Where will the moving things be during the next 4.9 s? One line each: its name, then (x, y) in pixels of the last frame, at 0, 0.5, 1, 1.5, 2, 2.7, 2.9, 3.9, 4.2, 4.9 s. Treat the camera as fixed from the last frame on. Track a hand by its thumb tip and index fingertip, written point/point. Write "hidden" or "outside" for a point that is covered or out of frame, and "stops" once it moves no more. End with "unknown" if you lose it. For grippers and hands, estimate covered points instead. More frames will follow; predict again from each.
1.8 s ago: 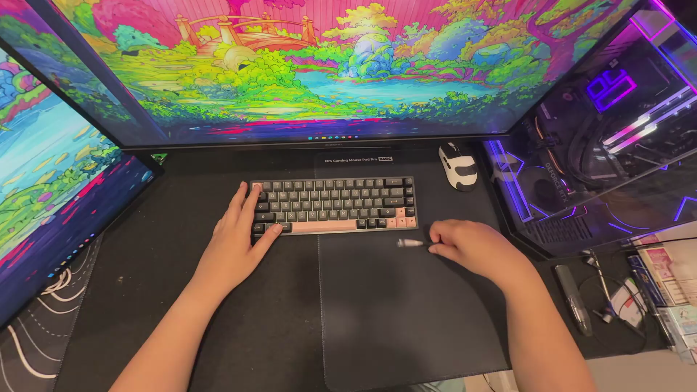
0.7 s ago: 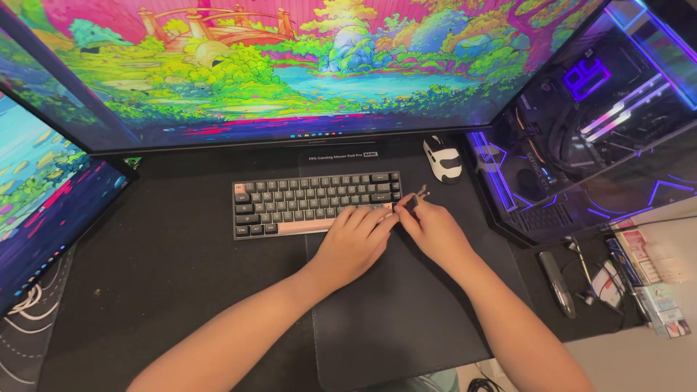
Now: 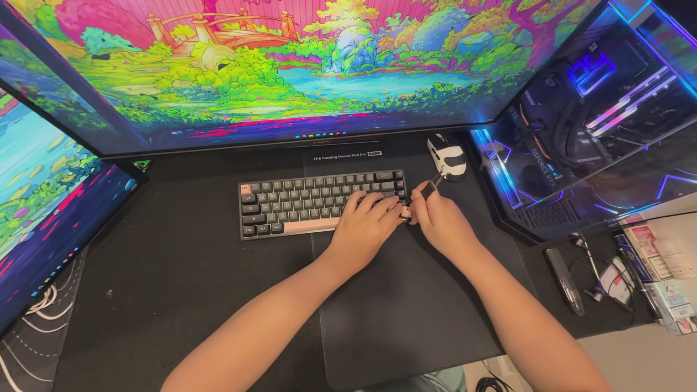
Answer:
black wire keycap puller: (428, 189) (426, 197) (432, 198) (448, 181) (445, 186) (421, 190) (429, 186) (428, 194) (426, 198) (434, 193)
pink keycap: (405, 212) (395, 213) (396, 218) (428, 297) stops
small black keycap: (403, 204) (403, 204) (403, 204) (403, 204) (403, 204) hidden hidden (399, 214) (398, 219) hidden
left hand: (403, 216)/(399, 207) (400, 218)/(390, 208) (400, 222)/(397, 209) (432, 301)/(424, 297) (411, 239)/(408, 219) (398, 223)/(401, 204) (400, 222)/(403, 204) (396, 220)/(396, 208) (397, 221)/(396, 211) (402, 229)/(404, 219)
right hand: (416, 196)/(414, 201) (406, 201)/(401, 206) (409, 200)/(399, 202) (431, 184)/(429, 174) (432, 184)/(425, 192) (406, 193)/(406, 199) (412, 189)/(411, 201) (405, 202)/(396, 200) (408, 209)/(401, 207) (411, 202)/(404, 200)

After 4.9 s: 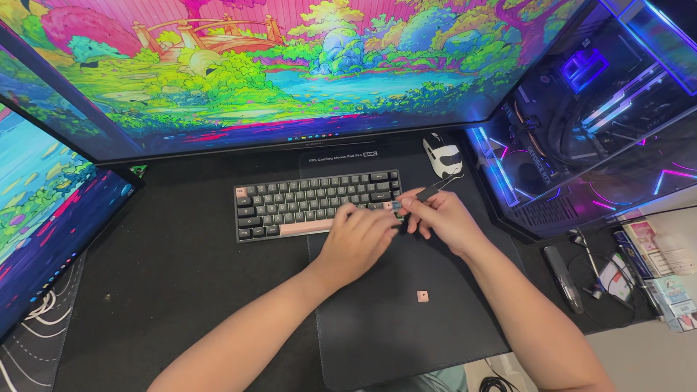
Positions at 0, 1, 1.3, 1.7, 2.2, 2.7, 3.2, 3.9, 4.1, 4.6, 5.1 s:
black wire keycap puller: (427, 193) (436, 183) (440, 181) (443, 179) (419, 187) (424, 179) (422, 202) (419, 201) (421, 199) (425, 196) (425, 195)
small black keycap: (395, 194) (395, 194) (395, 194) (395, 194) (395, 194) (397, 192) (390, 208) (386, 211) stops
left hand: (395, 230)/(397, 219) (418, 282)/(420, 277) (418, 283)/(420, 278) (423, 288)/(421, 262) (389, 215)/(390, 203) (390, 215)/(391, 196) (386, 215)/(384, 204) (385, 214)/(385, 204) (387, 215)/(385, 206) (387, 215)/(386, 208) (388, 216)/(381, 205)
right hand: (404, 202)/(397, 200) (420, 181)/(410, 190) (428, 174)/(411, 189) (436, 174)/(419, 175) (402, 190)/(409, 189) (408, 178)/(404, 193) (404, 201)/(392, 202) (399, 204)/(389, 204) (400, 200)/(388, 204) (407, 198)/(393, 204) (407, 195)/(392, 200)

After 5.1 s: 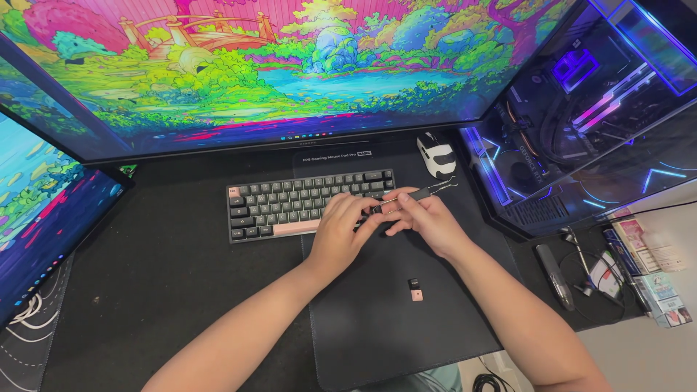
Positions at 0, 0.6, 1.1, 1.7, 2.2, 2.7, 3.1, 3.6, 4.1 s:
black wire keycap puller: (419, 194) (424, 189) (441, 177) (434, 177) (407, 179) (416, 171) (414, 201) (415, 191) (416, 191)
small black keycap: (376, 210) (374, 216) (413, 275) stops
small black keycap: (389, 183) (389, 183) (389, 183) (389, 183) (390, 183) (391, 182) (381, 209) stops
left hand: (383, 216)/(375, 204) (384, 221)/(376, 209) (414, 278)/(415, 271) (393, 232)/(397, 220) (385, 217)/(388, 206) (383, 217)/(387, 203) (382, 215)/(381, 199) stops
right hand: (402, 194)/(387, 199) (410, 188)/(390, 195) (424, 173)/(408, 177) (426, 174)/(414, 173) (389, 182)/(390, 182) (402, 170)/(397, 192) (390, 196)/(391, 213) (395, 193)/(384, 196) (394, 197)/(389, 191)

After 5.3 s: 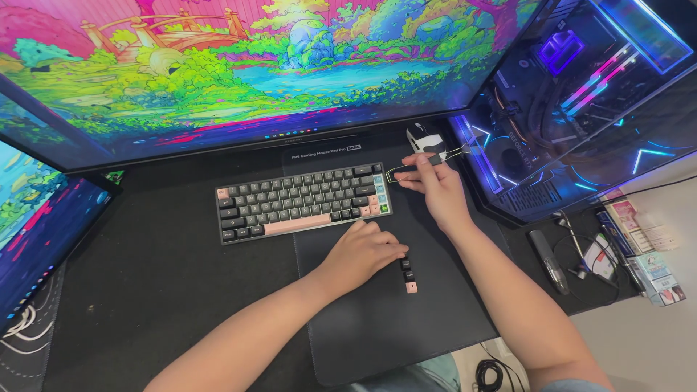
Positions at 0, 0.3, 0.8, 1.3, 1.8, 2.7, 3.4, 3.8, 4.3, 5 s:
black wire keycap puller: (433, 160) (438, 157) (427, 166) (406, 163) (387, 155) (398, 186) (414, 169) (415, 168) (417, 166) (425, 161)
small black keycap: (378, 168) (378, 168) (378, 168) (378, 168) (376, 179) (373, 200) (399, 237) (402, 240) (400, 244) (400, 246)
left hand: (403, 254)/(402, 253) (398, 240)/(403, 235) (384, 218)/(387, 212) (378, 213)/(381, 204) (375, 213)/(379, 204) (370, 209)/(369, 192) (399, 242)/(400, 231) (395, 244)/(398, 234) (397, 248)/(406, 236) (390, 244)/(402, 236)
right hand: (420, 157)/(403, 164) (428, 159)/(414, 155) (416, 161)/(405, 162) (392, 159)/(395, 158) (371, 158)/(374, 158) (381, 189)/(375, 194) (398, 168)/(392, 175) (399, 168)/(393, 176) (402, 164)/(395, 173) (416, 158)/(407, 161)

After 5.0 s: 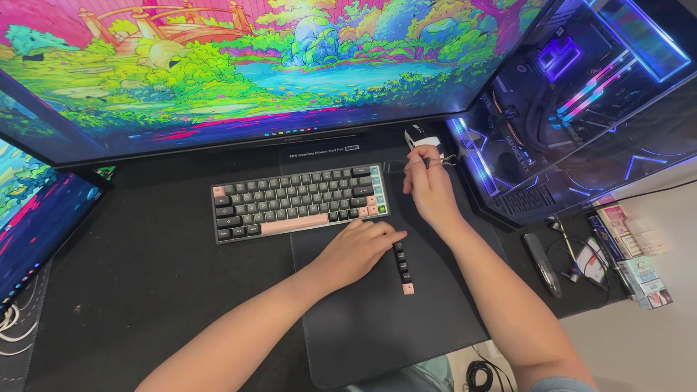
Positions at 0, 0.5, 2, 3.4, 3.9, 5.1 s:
black wire keycap puller: (426, 162) (400, 157) (369, 161) (372, 160) (374, 157) (375, 153)
left hand: (389, 245)/(402, 237) (364, 205)/(372, 188) (347, 185)/(353, 175) (352, 182)/(352, 167) stops
right hand: (417, 159)/(408, 162) (389, 154)/(384, 160) (360, 165)/(363, 167) (361, 161)/(364, 161) (364, 156)/(363, 158) (361, 153)/(362, 159)

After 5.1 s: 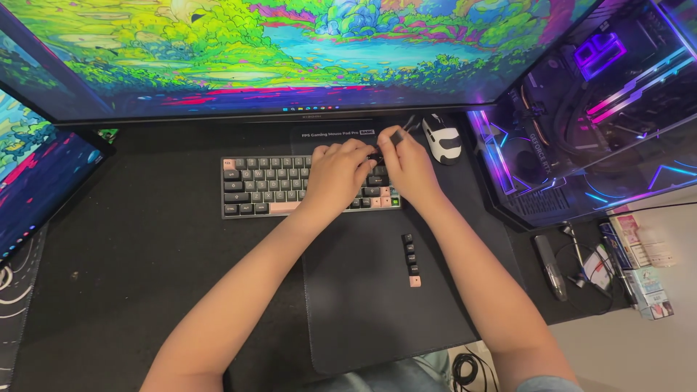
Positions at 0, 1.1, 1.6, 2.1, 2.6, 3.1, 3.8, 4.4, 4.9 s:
black wire keycap puller: (396, 137) (406, 141) (405, 137) (434, 160) (424, 187) (428, 182) (425, 188) (431, 182) (444, 173)
wide black backspace keycap: (377, 157) (379, 159) (383, 163) (390, 185) (398, 209) (394, 204) (380, 193) (378, 190) (366, 201)
left hand: (371, 163)/(373, 150) (374, 165)/(372, 154) (377, 157)/(374, 155) (397, 191)/(390, 182) (393, 218)/(387, 211) (396, 215)/(390, 197) (389, 203)/(383, 186) (390, 200)/(382, 181) (380, 200)/(374, 191)
right hand: (382, 137)/(382, 143) (388, 141)/(384, 159) (390, 135)/(385, 153) (416, 163)/(400, 165) (409, 196)/(400, 201) (409, 184)/(400, 199) (407, 186)/(392, 186) (412, 179)/(394, 178) (428, 166)/(409, 162)

